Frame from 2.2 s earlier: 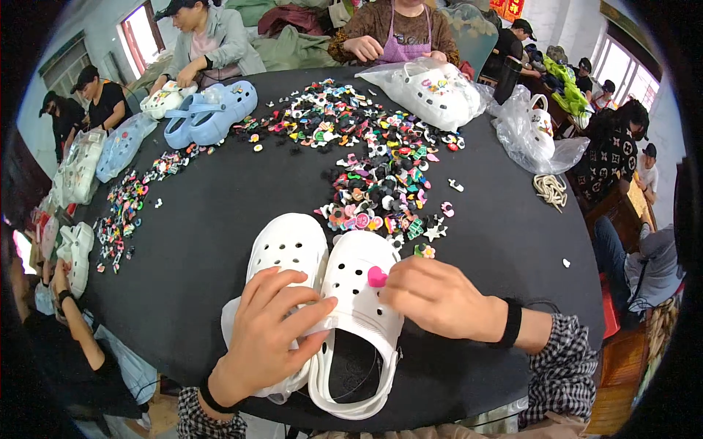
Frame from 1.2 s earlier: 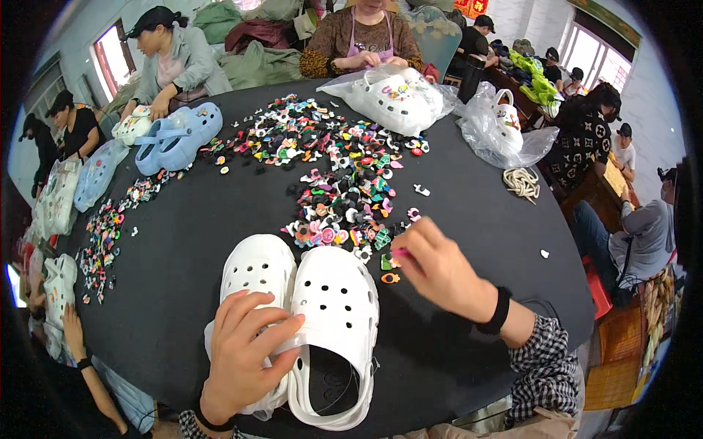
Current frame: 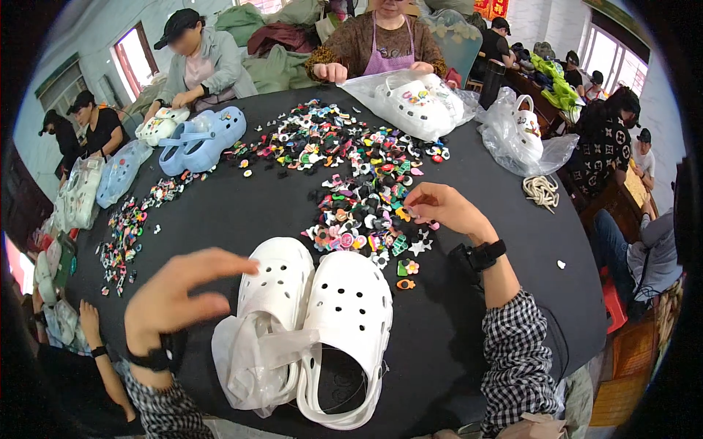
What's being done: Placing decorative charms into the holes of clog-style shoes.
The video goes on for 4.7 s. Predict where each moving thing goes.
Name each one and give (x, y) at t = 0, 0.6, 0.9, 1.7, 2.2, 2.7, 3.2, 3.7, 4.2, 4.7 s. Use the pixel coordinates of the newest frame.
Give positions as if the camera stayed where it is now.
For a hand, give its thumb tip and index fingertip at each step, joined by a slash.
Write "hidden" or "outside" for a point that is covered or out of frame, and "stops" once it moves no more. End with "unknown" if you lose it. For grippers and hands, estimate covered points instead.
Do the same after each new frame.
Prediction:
pink heart charm: (411, 211) (431, 195) stops
left hand: (235, 312)/(253, 263) (298, 241)/(302, 225) (307, 242)/(306, 231) (309, 186)/(317, 160) (295, 205)/(309, 196) (313, 229)/(333, 224) (311, 232)/(326, 224) (303, 218)/(303, 211) (318, 218)/(330, 204) (309, 205)/(315, 202)
right hand: (414, 208)/(410, 204) (428, 229)/(433, 218) (414, 229)/(416, 220) (392, 200)/(378, 193) (366, 255)/(343, 236) (375, 182)/(373, 173) (380, 223)/(386, 206) (366, 204)/(371, 198) (371, 196)/(373, 199) (390, 210)/(389, 200)

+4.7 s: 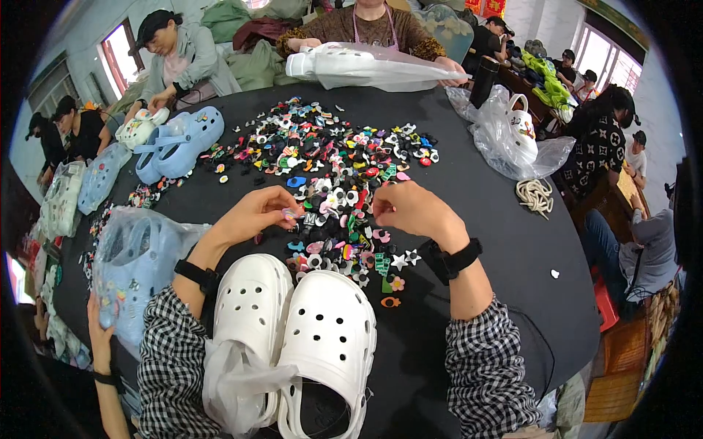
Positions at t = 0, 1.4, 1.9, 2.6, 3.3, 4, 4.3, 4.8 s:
pink lettering charm: hidden (336, 212) (282, 250) (236, 306) hidden hidden (233, 311) (235, 314)
white clog: (249, 324) (251, 323) (256, 316) (271, 316) (273, 316) (272, 317) (270, 320) (267, 325)
crumpled clear plastic bag: (239, 384) (248, 380) (245, 392) (253, 393) stops
left hand: (290, 214)/(297, 210) (255, 388)/(252, 356) (267, 371)/(260, 353) (255, 330)/(239, 310) (257, 324)/(242, 307) (252, 326)/(240, 313) (254, 332)/(242, 309) (243, 330)/(245, 305)
right hand: (377, 219)/(376, 209) (345, 212)/(330, 204) (306, 247)/(299, 236) (260, 296)/(259, 286) (255, 300)/(252, 290) (256, 299)/(257, 289) (269, 304)/(263, 298) (268, 313)/(262, 306)

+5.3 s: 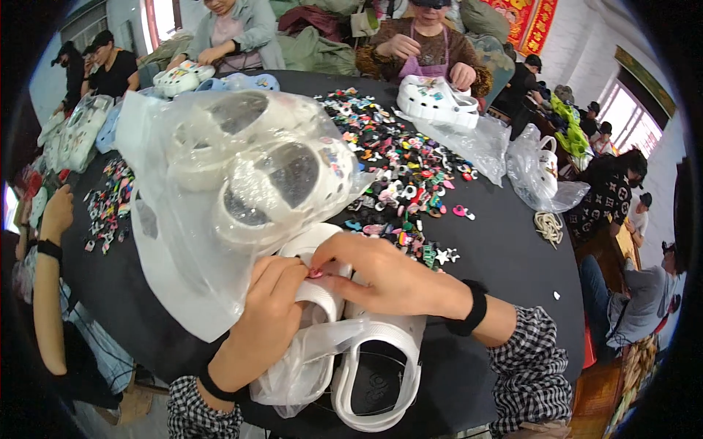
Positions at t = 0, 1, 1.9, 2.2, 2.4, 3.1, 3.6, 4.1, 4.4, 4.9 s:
pink and blue charm: hidden hidden hidden hidden hidden (422, 263) (401, 308) (391, 310) (399, 310) hidden
white clog: (380, 349) (380, 349) (380, 349) (380, 349) (380, 349) (380, 349) (380, 349) (391, 331) (390, 334) (387, 342)
left hand: (292, 299)/(306, 272) (293, 303)/(302, 273) (289, 303)/(296, 281) (283, 303)/(297, 280) (284, 303)/(304, 276) (308, 345)/(326, 309) (347, 373)/(331, 344) (368, 362)/(376, 332) (359, 347)/(373, 317) (358, 333)/(366, 313)
right hand: (328, 285)/(320, 268) (330, 279)/(324, 270) (337, 290)/(313, 277) (394, 231)/(381, 222) (426, 208)/(415, 200) (412, 261)/(407, 256) (389, 297)/(379, 290) (382, 305)/(374, 296) (381, 296)/(380, 291) (380, 312)/(379, 306)

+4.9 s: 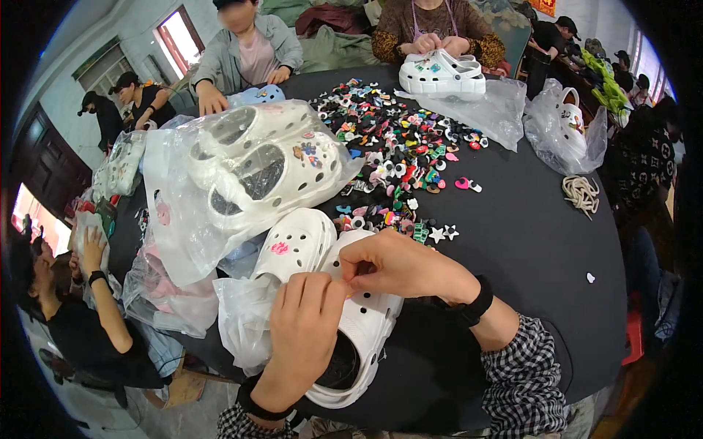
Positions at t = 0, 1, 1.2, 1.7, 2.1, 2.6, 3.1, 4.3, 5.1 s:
white clog: (360, 320) (367, 318) (362, 319) (350, 324) (355, 329) (355, 329) (355, 329) (355, 329) (343, 326)
bagged pair of white clogs: (90, 244) (90, 244) (90, 244) (90, 244) (90, 244) (130, 256) (530, 201) (528, 347) (528, 347)
bagged pair of pink clogs: (170, 288) (170, 288) (170, 288) (170, 288) (170, 288) (170, 288) (170, 288) (188, 116) (528, 174)
left hand: (333, 309)/(337, 289) (344, 317)/(349, 297) (340, 318)/(344, 297) (300, 371)/(283, 342) (348, 411)/(321, 357) (353, 405)/(328, 362) (222, 337)/(197, 322) (334, 403)/(312, 354) (322, 401)/(306, 365)
right hand: (352, 289)/(354, 284) (356, 292)/(339, 262) (353, 294)/(335, 262) (355, 286)/(343, 259) (389, 286)/(381, 259) (290, 254)/(250, 223) (583, 262)/(591, 241) unknown

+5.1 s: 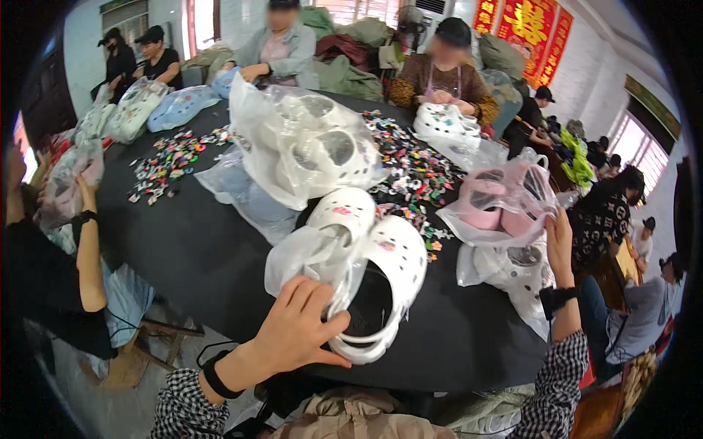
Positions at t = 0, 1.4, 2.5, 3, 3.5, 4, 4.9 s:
pink lettering charm: (341, 210) (355, 243) (175, 194) hidden hidden hidden hidden
pink and blue charm: (387, 246) (392, 304) (203, 209) (185, 200) (185, 200) hidden hidden
white clog: (332, 233) (329, 265) (170, 217) (163, 209) stops
white clog: (380, 283) (367, 331) (215, 246) (202, 238) stops
crumpled clear plastic bag: (310, 263) (295, 280) (148, 235) (138, 228) stops
pair of pink clogs: (72, 181) (72, 181) (72, 181) (362, 205) (427, 168) (339, 287) (421, 312)
clear plastic bag with barcode label: (70, 187) (70, 187) (70, 187) (354, 197) (425, 143) (337, 256) (424, 308)
left hand: (345, 363)/(341, 320) (317, 398)/(319, 360) (213, 319)/(182, 283) (183, 298)/(157, 261) (180, 301)/(160, 275) (257, 324)/(248, 298) (309, 296)/(309, 276)
right hand: (549, 218)/(550, 207) (392, 258)/(395, 230) (299, 281)/(291, 255) (427, 202)/(405, 169) (567, 84)/(556, 28) (495, 94)/(483, 99) (461, 355)/(462, 326)

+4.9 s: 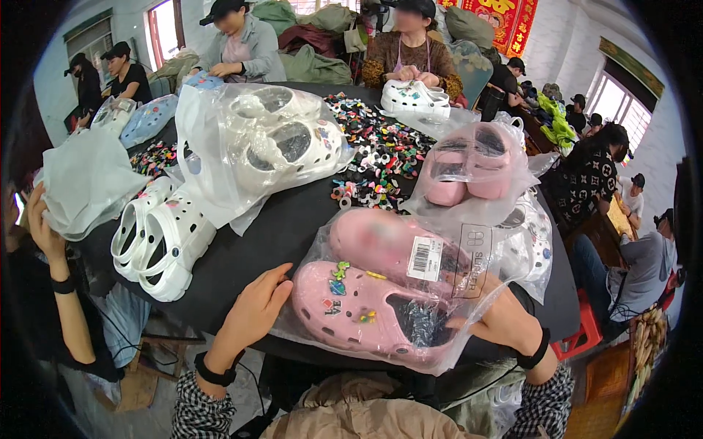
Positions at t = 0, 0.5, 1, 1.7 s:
pair of pink clogs: (384, 288) (384, 299) (406, 299) (429, 283)
clear plastic bag with barcode label: (401, 283) (391, 298) (361, 300) (166, 285)
left hand: (287, 284)/(286, 265) (285, 274)/(299, 273) (237, 258)/(242, 264) (79, 333)/(65, 311)
right hand: (453, 329)/(450, 299) (452, 325)/(441, 310) (476, 331)/(468, 311) (476, 305)/(475, 282)

